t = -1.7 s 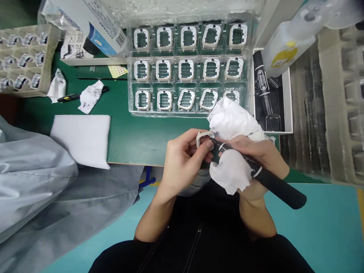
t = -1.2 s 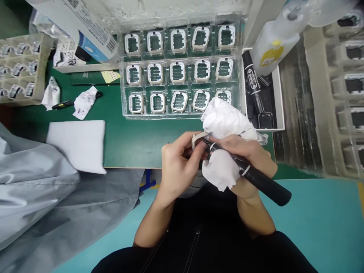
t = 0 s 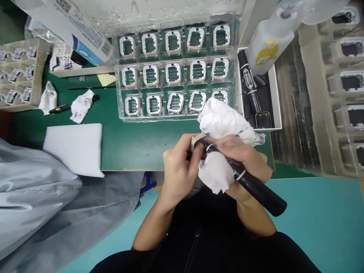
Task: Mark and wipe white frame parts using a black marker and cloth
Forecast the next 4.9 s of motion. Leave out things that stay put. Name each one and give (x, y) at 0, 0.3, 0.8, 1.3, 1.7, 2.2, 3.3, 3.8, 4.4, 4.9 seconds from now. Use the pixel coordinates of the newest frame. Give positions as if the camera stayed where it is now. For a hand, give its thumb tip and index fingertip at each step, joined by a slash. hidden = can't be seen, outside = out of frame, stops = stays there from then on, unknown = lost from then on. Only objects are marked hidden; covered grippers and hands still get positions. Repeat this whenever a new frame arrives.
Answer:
white frame part: (198, 141) (197, 140) (196, 140) (195, 141) (194, 143) (193, 143) (196, 142) (189, 143) (170, 147) (183, 144)
black marker: (245, 177) (245, 175) (243, 175) (242, 173) (246, 173) (246, 169) (245, 169) (248, 168) (253, 166) (235, 165)
small white wiping cloth: (216, 172) (217, 170) (215, 171) (214, 170) (219, 172) (220, 170) (218, 167) (219, 166) (222, 165) (214, 153)
left hand: (201, 143)/(205, 141) (200, 143)/(204, 143) (200, 144)/(203, 146) (200, 143)/(203, 147) (200, 144)/(202, 145) (202, 144)/(202, 145) (201, 143)/(204, 143) (201, 146)/(200, 143) (181, 145)/(177, 141) (192, 145)/(190, 126)
right hand: (204, 167)/(209, 149) (206, 165)/(210, 149) (208, 165)/(205, 150) (206, 162)/(208, 153) (208, 166)/(208, 156) (211, 164)/(212, 152) (212, 162)/(215, 151) unknown

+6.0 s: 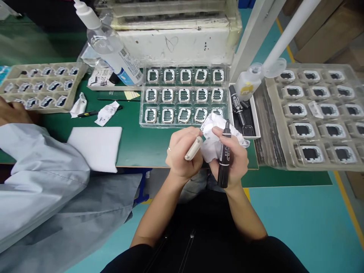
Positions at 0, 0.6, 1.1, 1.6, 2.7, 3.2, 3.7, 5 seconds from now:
white frame part: (193, 149) (188, 149) (204, 159) (211, 177) (204, 155) (222, 158) (202, 141) (204, 143)
black marker: (225, 155) (251, 156) (250, 158) (235, 161) (245, 158) (258, 155) hidden (232, 157)
small white wiping cloth: (211, 148) (230, 150) (238, 151) (225, 149) (230, 152) (247, 145) hidden (218, 149)
left hand: (200, 145)/(197, 131) (201, 149)/(197, 140) (215, 155)/(215, 146) (215, 173)/(221, 164) (212, 157)/(215, 148) (226, 163)/(230, 153) (210, 140)/(209, 139) (205, 146)/(211, 143)
right hand: (207, 154)/(222, 139) (235, 148)/(242, 144) (232, 149)/(241, 146) (220, 152)/(222, 144) (225, 146)/(231, 144) (247, 137)/(251, 141) unknown

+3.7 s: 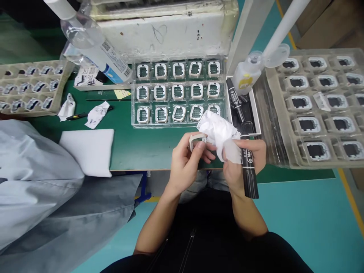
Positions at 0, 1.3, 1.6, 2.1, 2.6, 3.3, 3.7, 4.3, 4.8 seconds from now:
black marker: hidden (230, 157) (229, 157) (231, 153) (229, 152) (236, 151) (233, 151) (234, 151) (243, 152)
small white wiping cloth: hidden (215, 149) (214, 149) (216, 146) (213, 147) (219, 147) (215, 146) (218, 143) (228, 145)
left hand: (206, 140)/(205, 139) (202, 146)/(208, 142) (202, 146)/(209, 142) (205, 144)/(206, 147) (205, 147)/(209, 148) (207, 147)/(206, 155) (207, 147)/(205, 156) (206, 147)/(205, 157) (207, 145)/(208, 148)

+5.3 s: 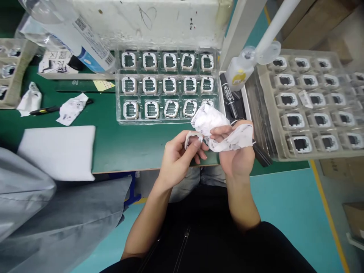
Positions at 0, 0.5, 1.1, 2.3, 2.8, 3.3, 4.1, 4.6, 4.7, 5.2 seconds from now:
white frame part: (193, 140) (211, 140) (187, 159) (205, 158) (204, 147) (199, 143) (199, 147) (199, 144) stops
black marker: (259, 152) (252, 163) (245, 170) (252, 162) (257, 155) (234, 155) (236, 161) (228, 163) stops
small white wiping cloth: (234, 139) (236, 146) (222, 156) (236, 158) (236, 152) (218, 156) (220, 160) (212, 159) stops
left hand: (205, 139)/(203, 142) (220, 138)/(221, 133) (196, 158)/(196, 150) (210, 161)/(213, 152) (212, 146)/(213, 145) (199, 145)/(209, 139) (201, 147)/(210, 142) (197, 145)/(207, 138) stops
right hand: (239, 127)/(233, 130) (225, 138)/(232, 134) (226, 157)/(233, 151) (233, 145)/(239, 148) (233, 133)/(236, 144) (203, 144)/(216, 149) (207, 146)/(218, 155) (201, 153)/(212, 158) (202, 151)/(213, 157) (204, 146)/(214, 155)

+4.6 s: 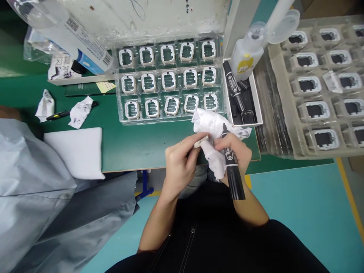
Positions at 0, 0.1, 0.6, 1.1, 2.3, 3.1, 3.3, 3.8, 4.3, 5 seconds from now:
white frame part: (201, 142) (200, 141) (199, 141) (199, 142) (201, 140) (194, 142) (194, 142) (197, 144) (197, 143) (201, 149)
black marker: (232, 163) (234, 162) (233, 161) (231, 158) (226, 160) (241, 165) (242, 166) (237, 161) (255, 167) (288, 17)
small white wiping cloth: (214, 159) (216, 156) (216, 156) (214, 156) (211, 155) (224, 159) (225, 160) (218, 161) (234, 156) (266, 97)
right hand: (202, 152)/(215, 157) (203, 150)/(216, 156) (206, 145)/(217, 154) (198, 142)/(216, 154) (203, 139)/(214, 155) (217, 138)/(225, 153) (213, 139)/(224, 154) (201, 145)/(217, 154) (229, 136)/(236, 143) (281, 42)/(280, 24)

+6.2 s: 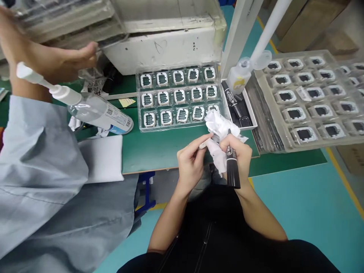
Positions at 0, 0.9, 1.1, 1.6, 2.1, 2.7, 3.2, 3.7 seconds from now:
black marker: (232, 160) (244, 153) (239, 154) (229, 159) (231, 157) (230, 155) (226, 157) (242, 151)
small white wiping cloth: (217, 155) (229, 150) (224, 152) (215, 154) (217, 154) (217, 151) (215, 150) (229, 148)
right hand: (213, 145)/(227, 158) (220, 134)/(235, 152) (214, 134)/(230, 152) (207, 142)/(224, 156) (209, 138)/(225, 153) (213, 144)/(224, 153) (212, 144)/(222, 153) (219, 131)/(235, 149)

